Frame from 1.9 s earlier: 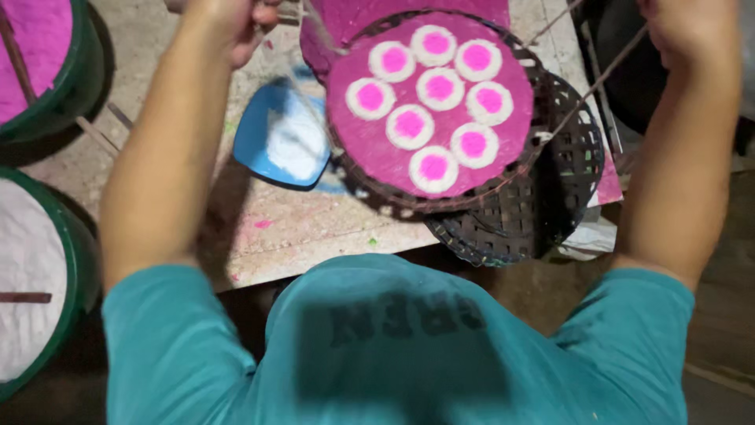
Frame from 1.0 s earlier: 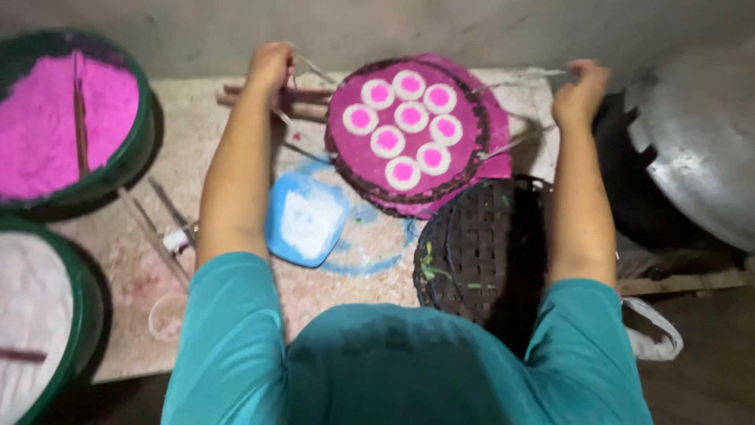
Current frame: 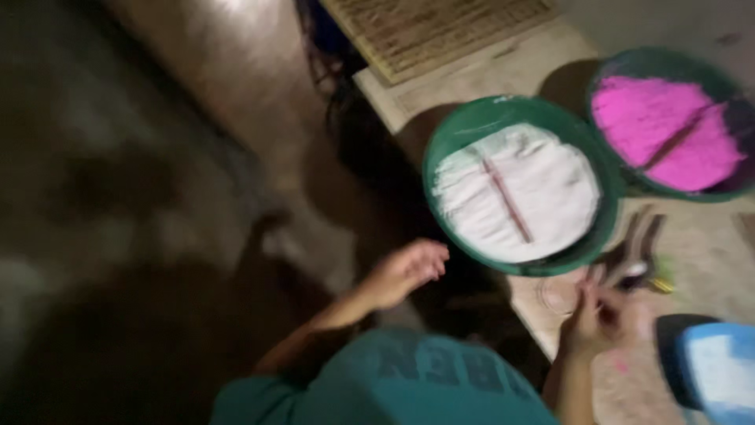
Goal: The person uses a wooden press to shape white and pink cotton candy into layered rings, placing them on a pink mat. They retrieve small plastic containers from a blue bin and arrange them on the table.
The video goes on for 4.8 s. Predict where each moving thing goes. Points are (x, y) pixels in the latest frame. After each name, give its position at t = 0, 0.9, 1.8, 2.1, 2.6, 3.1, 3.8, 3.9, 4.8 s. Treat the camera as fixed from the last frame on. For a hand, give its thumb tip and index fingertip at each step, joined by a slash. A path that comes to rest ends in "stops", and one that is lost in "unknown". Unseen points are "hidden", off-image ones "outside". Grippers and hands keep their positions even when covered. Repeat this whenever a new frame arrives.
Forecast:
left hand: (433, 274)/(446, 258) (190, 40)/(200, 38) outside outside outside outside outside outside outside
right hand: (585, 279)/(591, 292) (228, 13)/(218, 11) outside outside outside outside outside outside (323, 2)/outside

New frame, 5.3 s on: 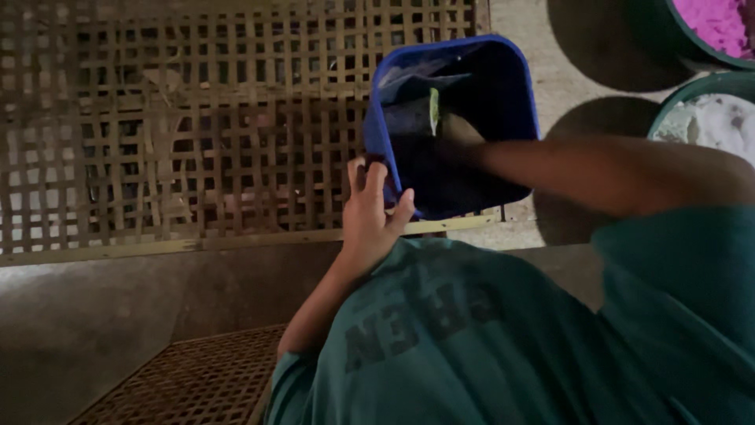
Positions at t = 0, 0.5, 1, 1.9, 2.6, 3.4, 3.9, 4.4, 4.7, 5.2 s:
blue plastic bin: (453, 128) (454, 125) (445, 141) stops
stack of purple plastic molds: hidden hidden hidden (355, 86) (361, 126) (343, 124) (389, 147) (467, 97) (662, 53) outside
pink plastic mold: hidden hidden hidden hidden hidden (344, 122) (390, 149) (447, 102) (561, 95) outside
clear cup with green residue: (415, 116) (421, 112) (403, 105) hidden hidden hidden hidden hidden hidden (350, 141)
left hand: (413, 190)/(388, 171) (411, 189)/(387, 169) (393, 164)/(359, 125) (342, 107)/(304, 50) (359, 142)/(329, 88) (342, 127)/(308, 84) (384, 150)/(360, 107) (441, 102)/(408, 66) (555, 63)/(526, 44) outside/(747, 49)
right hand: (430, 137)/(425, 123) (408, 155)/(392, 139) (436, 140)/(422, 129) (439, 115)/(415, 97) (417, 135)/(417, 125) (437, 151)/(436, 146) (428, 181)/(421, 181) (527, 74)/(516, 56) (592, 67)/(592, 26) outside

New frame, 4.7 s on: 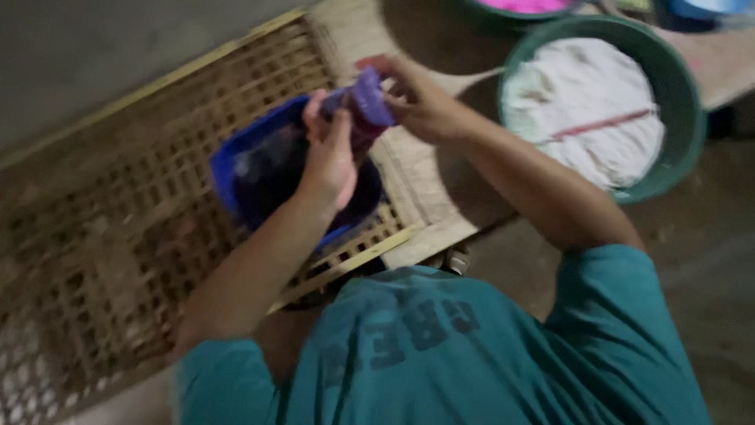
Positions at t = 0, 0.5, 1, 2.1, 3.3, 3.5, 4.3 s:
stack of purple plastic molds: (352, 109) (629, 8) (662, 40) (601, 117) hidden hidden hidden
pink plastic mold: (367, 130) (599, 35) (653, 50) hidden hidden hidden hidden
clear cup with green residue: hidden (218, 218) (218, 218) (218, 218) (239, 180) (244, 171) hidden
left hand: (342, 108)/(329, 91) (547, 53)/(532, 32) (503, 56)/(504, 48) (268, 256)/(243, 242) (259, 249)/(267, 238) (294, 217)/(301, 206) (130, 329)/(88, 309)
right hand: (374, 102)/(358, 69) (640, 16)/(576, 18) (674, 38)/(647, 39) (401, 121)/(380, 107) unknown

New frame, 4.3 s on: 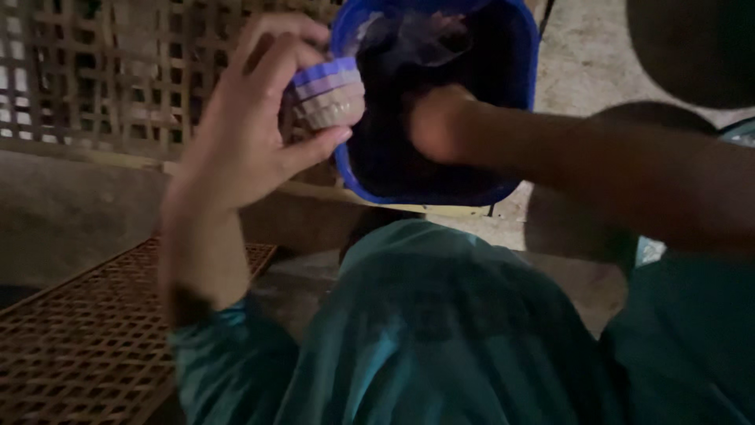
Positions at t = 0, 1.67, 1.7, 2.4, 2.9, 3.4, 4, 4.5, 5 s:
blue plastic bin: (434, 97) (434, 97) (434, 97) (237, 293) (223, 200) hidden hidden hidden hidden
stack of multicolored plastic molds: (328, 94) (414, 127) (410, 139) outside (179, 335) (308, 221) (745, 298) outside outside
left hand: (351, 122)/(322, 66) (450, 146)/(385, 122) (446, 154)/(379, 135) outside (202, 313)/(149, 331) (336, 237)/(290, 206) outside outside outside
right hand: (432, 139)/(431, 132) outside outside (285, 243)/(284, 246) (243, 174)/(261, 160) (339, 249)/(327, 241) outside/(744, 281) outside outside

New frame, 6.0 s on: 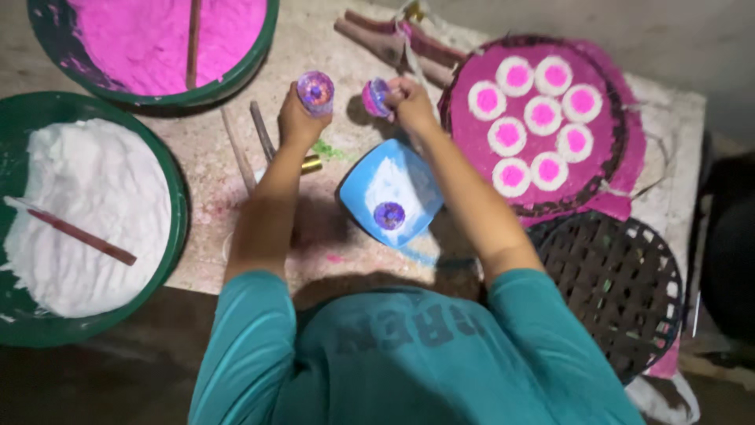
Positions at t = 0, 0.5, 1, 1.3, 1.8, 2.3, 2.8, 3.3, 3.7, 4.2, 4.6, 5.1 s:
pink plastic mold: (370, 99) (493, 118) (532, 117) stops
lavender plastic mold: (380, 97) (488, 118) (545, 31) (555, 18) stops
purple plastic mold: (388, 215) (387, 200) (392, 218) (416, 198) (573, 99) (589, 202) stops
blue dish of white powder: (392, 192) (392, 192) (392, 192) (392, 192) (404, 178) (396, 181) (422, 171) (422, 171) (422, 171) (422, 171) (422, 171) hidden
dark round woven tray: (608, 293) (608, 293) (608, 293) (608, 293) (608, 293) (608, 293) (613, 236) (606, 246) (637, 255) (631, 330) (623, 279) (643, 241)
dark woven tray with green strings: hidden hidden hidden hidden hidden hidden hidden (493, 210) (493, 210) (532, 219) (489, 188) (330, 170)
left hand: (332, 113)/(304, 82) (383, 192)/(381, 163) (377, 209)/(377, 205) (385, 200)/(386, 191) (439, 156)/(440, 130) (344, 191)/(339, 172) (309, 185)/(302, 173) (329, 199)/(323, 174) (462, 204)/(465, 187) (480, 197)/(473, 190) (394, 195)/(388, 169) (248, 230)/(238, 212)
right hand: (384, 95)/(383, 89) (489, 114)/(492, 107) (553, 38)/(556, 41) (489, 68)/(494, 61) (510, 114)/(506, 110) (574, 148)/(589, 144) (586, 285)/(589, 288) (593, 302)/(589, 294) (606, 341)/(599, 326) (616, 409)/(607, 383) (607, 343)/(604, 337) (545, 176)/(553, 174)

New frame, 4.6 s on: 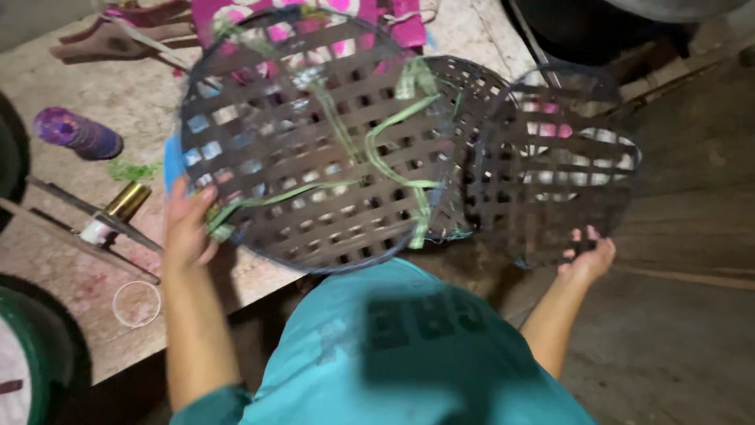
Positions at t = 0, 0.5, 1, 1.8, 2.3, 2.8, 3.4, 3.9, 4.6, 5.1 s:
dark round woven tray: (554, 165) (353, 163) (290, 323) stops
dark woven tray with green strings: (316, 139) (200, 183) (217, 209) (94, 309) stops
round pink mat: hidden (385, 42) (401, 35) (260, 203) (262, 225) (258, 191) (290, 175) (272, 146) stops
white plastic ring: (137, 303) (137, 303) (137, 303) (137, 303) (137, 303) (137, 303) (137, 303) (173, 283) (107, 327) (80, 322)
wooden press with brass cylinder: (97, 228) (97, 228) (97, 228) (97, 228) (97, 228) (97, 228) (97, 228) (97, 228) (45, 233) (38, 281)
left hand: (214, 194)/(205, 169) (154, 266)/(140, 255) (184, 281)/(174, 273) (216, 238)/(183, 207) (200, 218)/(162, 189) (119, 206)/(123, 205) (265, 223)/(247, 197) (190, 273)/(183, 272) (144, 305)/(143, 302) (137, 281)/(122, 270)
right hand: (608, 236)/(607, 228) (444, 77)/(454, 68) (444, 6)/(445, 12) (225, 88)/(226, 86) (225, 215)/(217, 202) (329, 133)/(330, 121) (281, 218)/(261, 176) (223, 198)/(207, 180) (66, 230)/(32, 172) (69, 218)/(82, 194)

